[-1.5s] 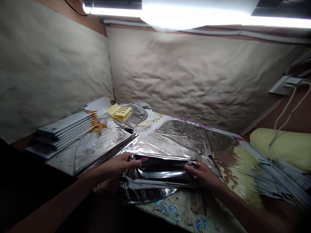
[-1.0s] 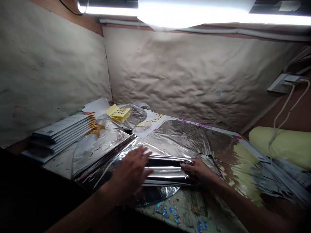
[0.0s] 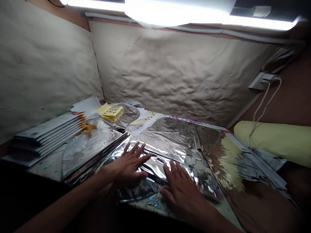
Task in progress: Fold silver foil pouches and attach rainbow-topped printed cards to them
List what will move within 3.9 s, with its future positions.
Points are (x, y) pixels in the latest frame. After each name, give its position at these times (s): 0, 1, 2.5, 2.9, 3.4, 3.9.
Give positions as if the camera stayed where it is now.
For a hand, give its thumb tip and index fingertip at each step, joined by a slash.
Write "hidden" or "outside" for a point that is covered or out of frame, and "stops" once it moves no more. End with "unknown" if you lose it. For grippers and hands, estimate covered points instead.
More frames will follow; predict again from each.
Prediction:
silver foil pouch: (156, 167) (152, 188) (162, 205) (169, 176) (170, 174) (171, 178)
left hand: (146, 174)/(152, 155) (135, 197)/(138, 202) (144, 226)/(159, 190) (158, 177)/(159, 176) (160, 171)/(158, 149) (174, 184)/(172, 162)
right hand: (163, 191)/(164, 166) (163, 203)/(155, 201) (177, 215)/(165, 202) (175, 180)/(174, 177) (174, 173)/(184, 160) (171, 183)/(173, 163)

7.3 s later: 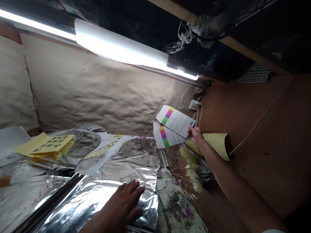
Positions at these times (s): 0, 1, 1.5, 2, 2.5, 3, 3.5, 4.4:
silver foil pouch: (143, 212) (143, 212) (143, 212) (143, 212) (143, 212) (143, 212) outside (158, 200)
rainbow-topped printed card sleeve: (176, 121) (102, 147) (110, 149) (135, 146) (122, 174) (114, 175) (122, 187) (128, 201)
bunch of rainbow-topped printed card sleeves: (168, 136) (163, 156) stops
left hand: (141, 209)/(145, 188) (102, 155)/(105, 151) (116, 163)/(118, 159) (120, 168)/(105, 153) (127, 188)/(129, 158) (121, 181)/(125, 155) (119, 211)/(129, 163) outside/(141, 177)
right hand: (188, 124)/(187, 125) (135, 151)/(136, 146) (133, 159)/(135, 154) (143, 152)/(145, 151) (130, 178)/(132, 176) (131, 173)/(129, 164) outside (163, 212)/(152, 206)

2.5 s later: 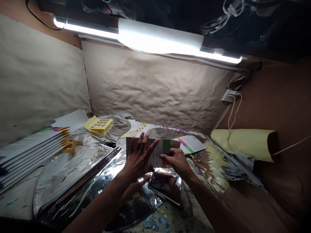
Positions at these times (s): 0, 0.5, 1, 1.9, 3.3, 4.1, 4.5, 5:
silver foil pouch: (166, 186) (166, 186) (171, 222) (180, 182) hidden hidden hidden hidden
rainbow-topped printed card sleeve: (152, 152) (145, 151) (151, 161) (158, 173) (161, 192) (171, 204) (171, 205) (170, 207)
left hand: (154, 164)/(157, 140) (150, 158)/(154, 137) (149, 179)/(157, 145) (155, 201)/(166, 158) (157, 157)/(148, 137) (155, 176)/(161, 175) (155, 184)/(163, 176) unknown
right hand: (158, 156)/(159, 155) (160, 151)/(157, 144) outside (186, 189)/(176, 182) (168, 165)/(164, 161) (172, 171)/(168, 172) (175, 180)/(166, 172) (173, 184)/(168, 180)

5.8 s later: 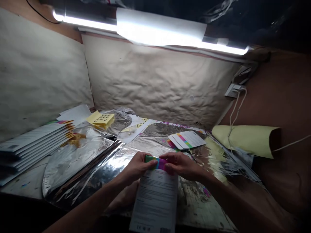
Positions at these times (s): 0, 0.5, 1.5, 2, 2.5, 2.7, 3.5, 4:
rainbow-topped printed card sleeve: (156, 195) (150, 194) (66, 144) (44, 144) (17, 144) stops
bunch of rainbow-topped printed card sleeves: (187, 140) (187, 140) (187, 140) (187, 140) (187, 139) (181, 131) (120, 122) (119, 123)
left hand: (160, 162)/(154, 169) (166, 168)/(164, 164) (99, 119)/(98, 109) unknown
right hand: (165, 166)/(159, 162) (169, 169)/(166, 171) (169, 163)/(164, 160) (175, 155)/(170, 151) (191, 148)/(182, 141) (187, 135)/(181, 129) (119, 130)/(122, 129) (131, 118)/(133, 118)

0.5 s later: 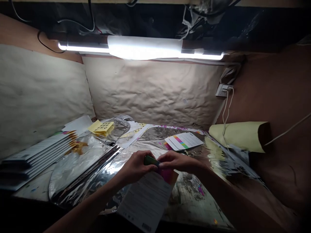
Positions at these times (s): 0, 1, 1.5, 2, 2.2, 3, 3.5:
rainbow-topped printed card sleeve: (147, 195) (70, 152) (51, 153) (29, 154) stops
bunch of rainbow-topped printed card sleeves: (184, 142) (184, 142) (184, 142) (183, 141) (177, 133) (119, 129) (119, 130)
left hand: (156, 167)/(155, 163) (95, 126)/(96, 119) unknown
right hand: (158, 167)/(157, 170) (163, 164)/(159, 162) (169, 157)/(164, 153) (187, 149)/(178, 143) (180, 137)/(175, 132) (117, 137)/(121, 136) (129, 124)/(131, 125)

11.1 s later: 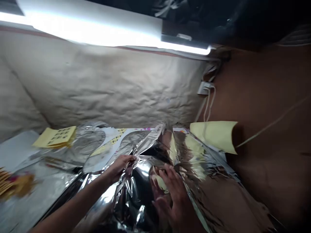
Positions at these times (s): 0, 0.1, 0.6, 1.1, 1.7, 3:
large silver foil pouch: (148, 178) (138, 175) (126, 180) (122, 197) (127, 175) (138, 207)
left hand: (133, 159)/(128, 164) (124, 162)/(120, 167) (65, 220)/(60, 214) (69, 220)/outside (89, 144)/(99, 146) (92, 232)/(98, 225)
right hand: (156, 201)/(159, 173) (140, 209)/(140, 180) outside/(110, 212) outside/(100, 218) (138, 143)/(144, 147) (173, 222)/(169, 220)

